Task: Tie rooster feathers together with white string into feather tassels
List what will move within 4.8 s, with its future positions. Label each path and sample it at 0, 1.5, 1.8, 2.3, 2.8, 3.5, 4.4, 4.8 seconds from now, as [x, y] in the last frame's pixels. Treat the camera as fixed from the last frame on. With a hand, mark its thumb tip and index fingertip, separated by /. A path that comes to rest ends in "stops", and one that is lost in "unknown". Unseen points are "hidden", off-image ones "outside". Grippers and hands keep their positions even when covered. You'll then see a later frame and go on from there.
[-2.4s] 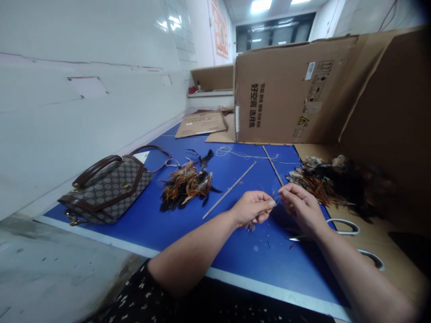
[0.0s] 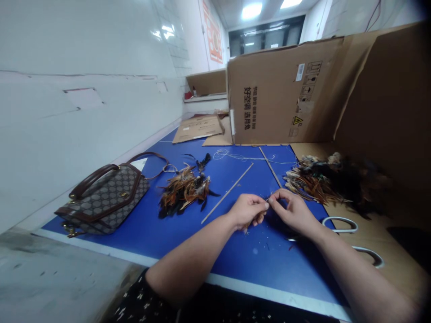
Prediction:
brown feather tassel: [253, 216] [257, 212] [258, 213] [255, 207] [259, 211] [259, 212] [258, 220] [256, 220]
left hand: [271, 206]/[266, 211] [269, 200]/[270, 197] [270, 199]/[268, 198] [263, 191]/[261, 193] [267, 194]/[264, 196] [270, 196]/[268, 198] [273, 200]/[268, 204] [272, 204]/[267, 208]

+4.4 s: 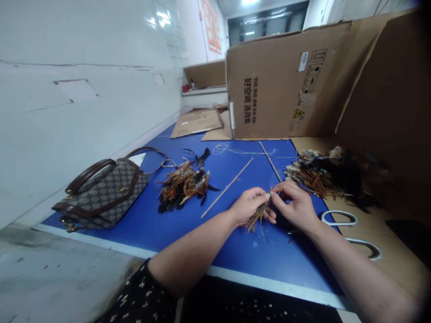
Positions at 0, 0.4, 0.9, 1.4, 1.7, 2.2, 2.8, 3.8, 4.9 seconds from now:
brown feather tassel: [259, 214] [256, 214] [256, 217] [262, 231] [261, 217] [263, 212] [266, 221] [267, 225] [263, 212]
thin white string: [270, 193] [268, 195] [273, 198] [273, 204] [275, 195] [271, 192] [268, 194] [267, 197] [270, 190]
left hand: [274, 195]/[268, 199] [273, 198]/[267, 203] [276, 205]/[271, 208] [287, 226]/[279, 227] [280, 203]/[274, 206] [270, 192]/[267, 196] [271, 199]/[266, 202] [273, 202]/[266, 207] [269, 193]/[270, 193]

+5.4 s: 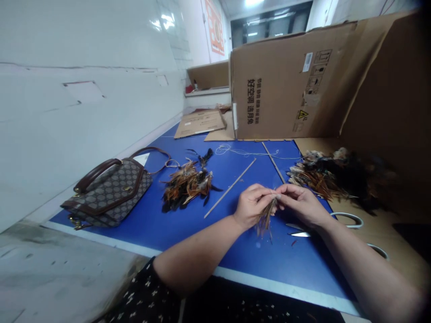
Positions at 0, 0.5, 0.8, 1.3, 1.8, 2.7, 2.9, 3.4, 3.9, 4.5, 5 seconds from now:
brown feather tassel: [267, 215] [262, 211] [261, 209] [262, 212] [258, 208] [259, 203] [258, 204] [263, 209] [269, 221] [265, 221] [260, 219]
thin white string: [275, 191] [273, 190] [272, 189] [273, 193] [271, 189] [269, 190] [270, 191] [271, 192] [271, 197] [273, 200] [270, 201]
left hand: [275, 197]/[276, 195] [276, 193]/[273, 192] [274, 191]/[271, 192] [275, 193]/[271, 194] [269, 186]/[264, 189] [261, 183]/[257, 188] [261, 185]/[256, 188] [264, 184]/[260, 190] [274, 197]/[267, 196] [277, 205]/[272, 203] [276, 209]/[269, 205]

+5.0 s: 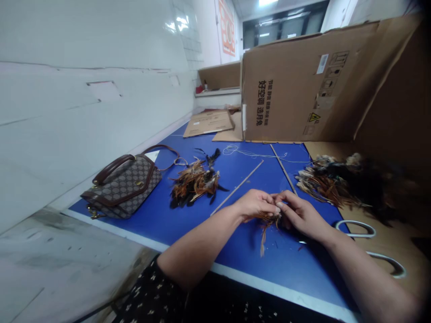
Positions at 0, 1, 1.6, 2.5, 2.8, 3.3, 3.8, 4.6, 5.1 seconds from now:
brown feather tassel: [267, 222] [265, 218] [268, 215] [272, 216] [271, 215] [275, 209] [272, 214] [273, 212] [271, 206]
thin white string: [277, 204] [278, 206] [278, 202] [282, 196] [282, 199] [282, 196] [283, 198] [284, 194] [284, 188]
left hand: [284, 212]/[276, 209] [283, 214]/[272, 208] [281, 206]/[272, 204] [281, 202]/[272, 201] [280, 201]/[275, 203] [278, 202]/[279, 204] [281, 202]/[282, 204] [278, 197]/[275, 199] [276, 189]/[269, 190]
right hand: [279, 203]/[277, 206] [281, 203]/[282, 209] [281, 202]/[281, 206] [287, 200]/[284, 202] [284, 201]/[285, 203] [285, 198]/[285, 201] [285, 202]/[283, 202] [287, 200]/[287, 200] [295, 190]/[293, 189]

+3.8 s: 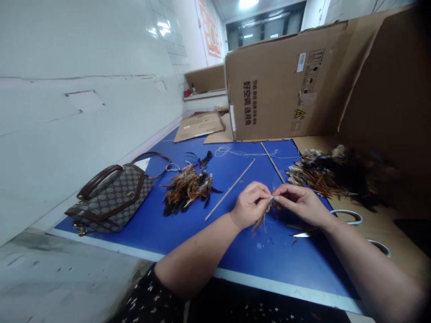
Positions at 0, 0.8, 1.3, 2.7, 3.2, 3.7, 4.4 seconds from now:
brown feather tassel: [264, 212] [266, 209] [262, 203] [248, 195] [248, 197] [250, 195] [262, 201]
white-handled scissors: [335, 234] [335, 234] [335, 234] [335, 234] [330, 230] [313, 228] [282, 225]
thin white string: [273, 195] [274, 190] [274, 185] [271, 198] [273, 203] [280, 197] [288, 203]
left hand: [271, 199]/[272, 201] [269, 194]/[267, 196] [266, 186]/[260, 188] [258, 183]/[254, 184] [258, 181]/[253, 183] [255, 176]/[250, 177] [264, 182]/[260, 181]
right hand: [275, 198]/[274, 198] [278, 196]/[277, 196] [285, 186]/[283, 185] [315, 204]/[318, 203] [354, 242]/[333, 221] unknown

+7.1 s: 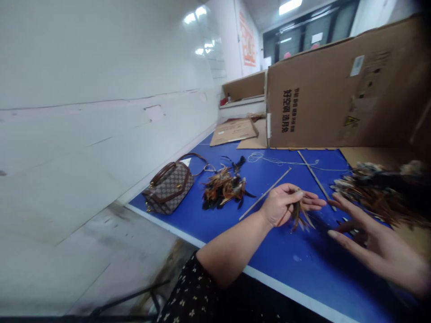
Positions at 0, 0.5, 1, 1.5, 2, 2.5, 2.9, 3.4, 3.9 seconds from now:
thin white string: [319, 219] [305, 214] [306, 216] [319, 227] [315, 230] [311, 235] [314, 234] [318, 237] [318, 237]
small fluffy feather bunch: hidden hidden hidden hidden [333, 192] [311, 199] [311, 199] [321, 211] [322, 212]
left hand: [304, 193]/[300, 194] [261, 177]/[258, 176] [233, 188]/[233, 178] [293, 187]/[295, 179] [319, 203]/[316, 202] [320, 200]/[318, 204] [318, 197]/[318, 199] [330, 212]/[328, 219] [327, 207]/[327, 216]
right hand: [333, 232]/[334, 197] [317, 209]/[314, 214] [315, 223]/[308, 226] [347, 206]/[354, 206] [338, 198]/[338, 203] [320, 209]/[317, 211] [320, 214]/[317, 217] [327, 206]/[323, 210] [327, 205]/[321, 207]

